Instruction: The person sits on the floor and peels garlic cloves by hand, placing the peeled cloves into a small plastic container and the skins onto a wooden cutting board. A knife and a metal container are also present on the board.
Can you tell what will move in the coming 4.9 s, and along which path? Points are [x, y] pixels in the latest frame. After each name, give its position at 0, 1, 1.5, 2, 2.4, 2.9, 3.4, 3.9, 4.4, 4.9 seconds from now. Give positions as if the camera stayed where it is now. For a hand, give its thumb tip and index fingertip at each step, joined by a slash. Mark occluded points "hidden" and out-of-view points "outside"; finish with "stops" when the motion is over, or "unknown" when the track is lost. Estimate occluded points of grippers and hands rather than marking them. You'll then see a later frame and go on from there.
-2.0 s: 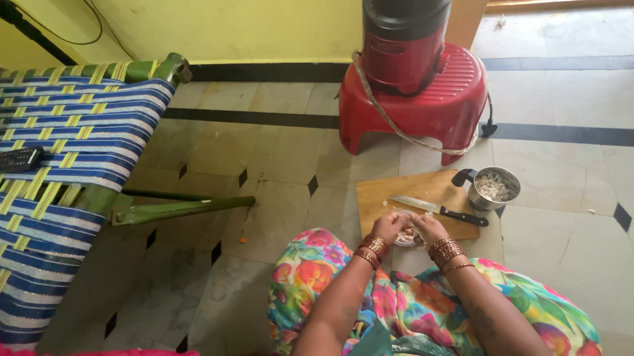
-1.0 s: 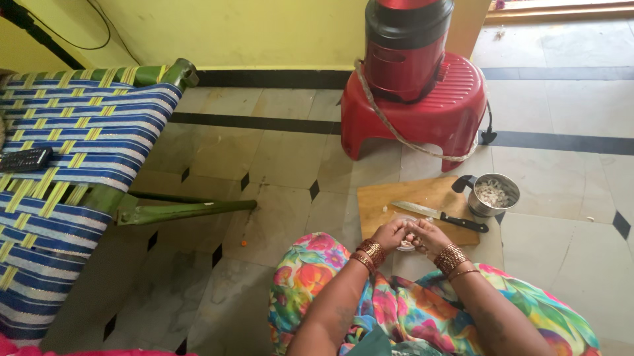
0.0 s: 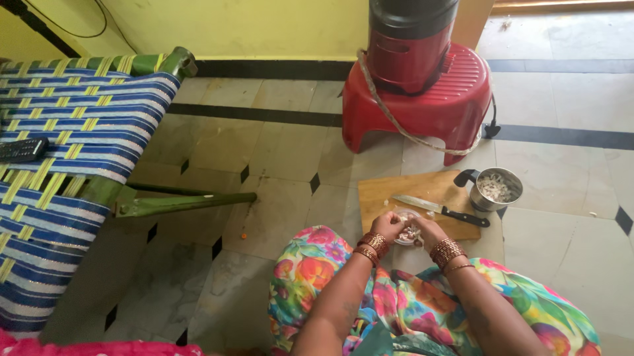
small clear plastic container: [407, 229] [407, 229] [407, 229] [407, 229] [407, 229] [407, 229] [402, 227] [408, 213] [396, 216] [401, 209]
bunch of garlic cloves: [408, 232] [411, 238] [410, 232] [407, 229] [412, 237] [404, 234] [394, 225] [403, 220] [384, 227] [379, 214]
left hand: [408, 219]/[401, 223] [410, 238]/[406, 227] [412, 241]/[404, 223] [408, 242]/[401, 229] [409, 226]/[408, 223] [398, 216]/[409, 226] [384, 205]/[391, 209] [362, 205]/[368, 210] [365, 198]/[378, 206] [367, 197]/[382, 203]
right hand: [414, 218]/[407, 221] [407, 226]/[405, 238] [405, 220]/[405, 238] [404, 239]/[404, 238] [405, 226]/[404, 229] [409, 215]/[406, 217] [400, 229]/[404, 216] [415, 239]/[406, 232] [411, 233]/[399, 222] [416, 224]/[413, 207]

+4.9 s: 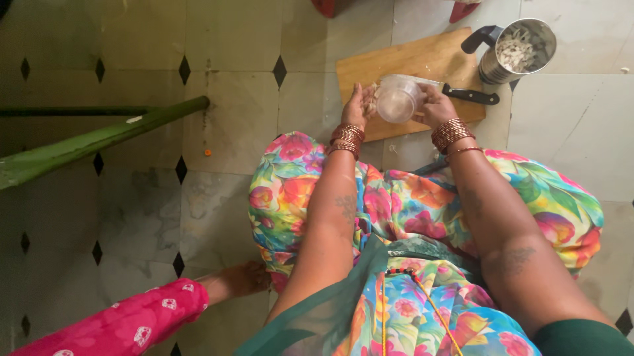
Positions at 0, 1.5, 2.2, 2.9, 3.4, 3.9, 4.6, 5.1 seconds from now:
small clear plastic container: [398, 100] [453, 99] [441, 54] [447, 57] stops
bunch of garlic cloves: [371, 100] [394, 93] stops
small garlic bulb: hidden [390, 109] [386, 110] [373, 90] [348, 83] [352, 96] stops
left hand: [356, 81]/[374, 85] [360, 95]/[365, 99] [383, 106]/[388, 101] [367, 92]/[365, 92] [355, 85]/[347, 81] [371, 107]/[365, 101] [370, 118]/[366, 112] [370, 110]/[364, 115]
right hand: [417, 107]/[413, 86] [474, 92]/[477, 82] [444, 71]/[441, 51] [415, 114]/[402, 108] [409, 98]/[407, 97] [405, 108]/[391, 100] [419, 112]/[404, 111] [434, 128]/[436, 127]

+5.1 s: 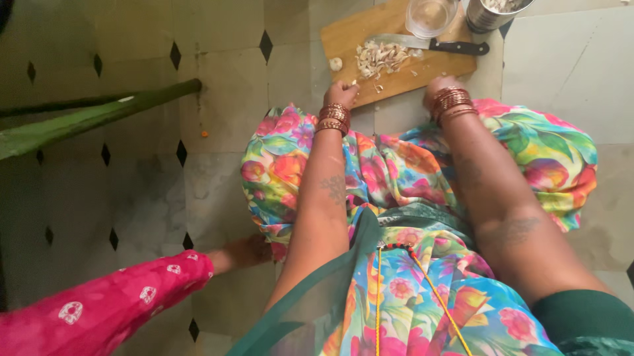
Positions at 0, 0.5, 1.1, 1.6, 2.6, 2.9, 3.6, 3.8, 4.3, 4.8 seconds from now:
single garlic clove: [354, 83] [350, 83] [353, 90] [358, 93] [385, 94] [383, 83] hidden hidden hidden hidden
left hand: [356, 84]/[351, 90] [355, 83]/[351, 91] [358, 92]/[350, 92] [360, 92]/[360, 87] [386, 98]/[389, 94] [380, 83]/[382, 86] [385, 94]/[379, 92] [388, 125]/[381, 117] [380, 103]/[373, 103] [377, 89]/[379, 84]
right hand: [422, 97]/[425, 96] [399, 125]/[392, 96] [383, 124]/[371, 97] [446, 84]/[446, 78] [386, 93]/[394, 93] [385, 91]/[389, 88] [394, 89]/[397, 91] [394, 87]/[399, 87] [394, 83]/[397, 84] [380, 90]/[387, 86]

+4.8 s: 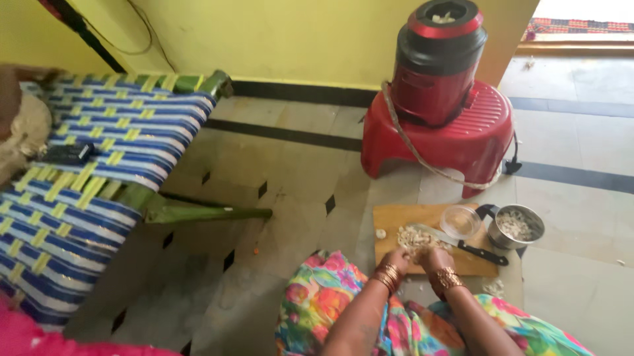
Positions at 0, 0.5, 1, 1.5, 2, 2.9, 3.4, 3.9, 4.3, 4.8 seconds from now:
single garlic clove: hidden [422, 251] [420, 255] [414, 252] [424, 250] [423, 252] [423, 254] [424, 251] [426, 253] [403, 236]
left hand: [413, 253]/[415, 249] [420, 248]/[421, 249] [419, 251]/[419, 254] [415, 247]/[418, 252] [424, 251]/[426, 251] [420, 255]/[418, 249] [422, 258]/[422, 254] [421, 255]/[421, 251] [424, 257]/[424, 255] [405, 234]/[409, 233]
right hand: [415, 255]/[421, 253] [419, 247]/[418, 246] [417, 251]/[416, 251] [413, 257]/[414, 250] [421, 248]/[419, 246] [422, 249]/[422, 251] [425, 252]/[423, 255] [424, 250]/[421, 254] [426, 250]/[425, 255] [428, 258]/[431, 261]

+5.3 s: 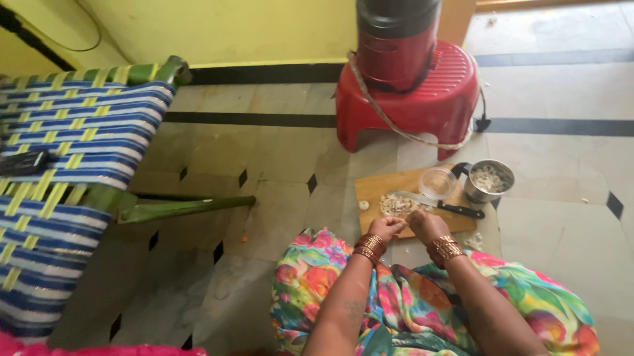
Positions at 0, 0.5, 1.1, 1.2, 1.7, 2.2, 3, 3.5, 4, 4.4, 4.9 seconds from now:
single garlic clove: [406, 220] [406, 215] [405, 215] [404, 217] [402, 219] [394, 216] [404, 218] [409, 221] [410, 218] [393, 215] [405, 220]
left hand: [407, 222]/[407, 221] [403, 212]/[403, 214] [402, 212]/[402, 216] [403, 213]/[401, 217] [402, 216]/[402, 218] [391, 211]/[390, 212] [403, 217]/[401, 215] [407, 218]/[406, 217] [404, 216]/[408, 219] [396, 210]/[396, 212] [401, 216]/[399, 221]
right hand: [410, 220]/[410, 220] [407, 221]/[413, 219] [406, 220]/[410, 219] [405, 221]/[410, 220] [404, 220]/[409, 220] [413, 218]/[418, 219] [409, 221]/[414, 220] [409, 222]/[415, 221] [413, 214]/[412, 217] [398, 232]/[397, 230] [410, 223]/[411, 216]

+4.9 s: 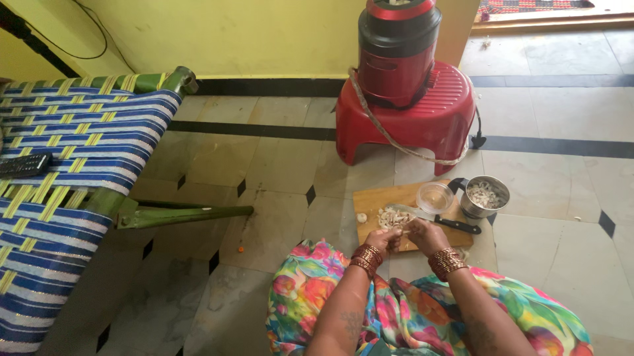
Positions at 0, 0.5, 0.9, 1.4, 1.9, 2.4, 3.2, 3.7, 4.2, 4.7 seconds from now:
single garlic clove: [404, 232] [406, 231] [407, 226] [413, 220] [406, 224] [404, 225] [407, 229] [392, 224] [405, 229] [405, 234]
left hand: [400, 228]/[398, 233] [402, 230]/[400, 236] [407, 227]/[407, 232] [403, 268]/[399, 260] [400, 224]/[404, 223] [404, 225]/[406, 229] [406, 232]/[405, 229] [397, 222]/[396, 221] [402, 226]/[401, 227] [404, 228]/[404, 230]
right hand: [409, 236]/[409, 229] [404, 232]/[408, 234] [409, 227]/[408, 225] [419, 220]/[420, 220] [412, 225]/[413, 224] [409, 226]/[410, 226] [409, 234]/[410, 230] [397, 250]/[398, 249] [406, 228]/[402, 225] [404, 230]/[400, 227]

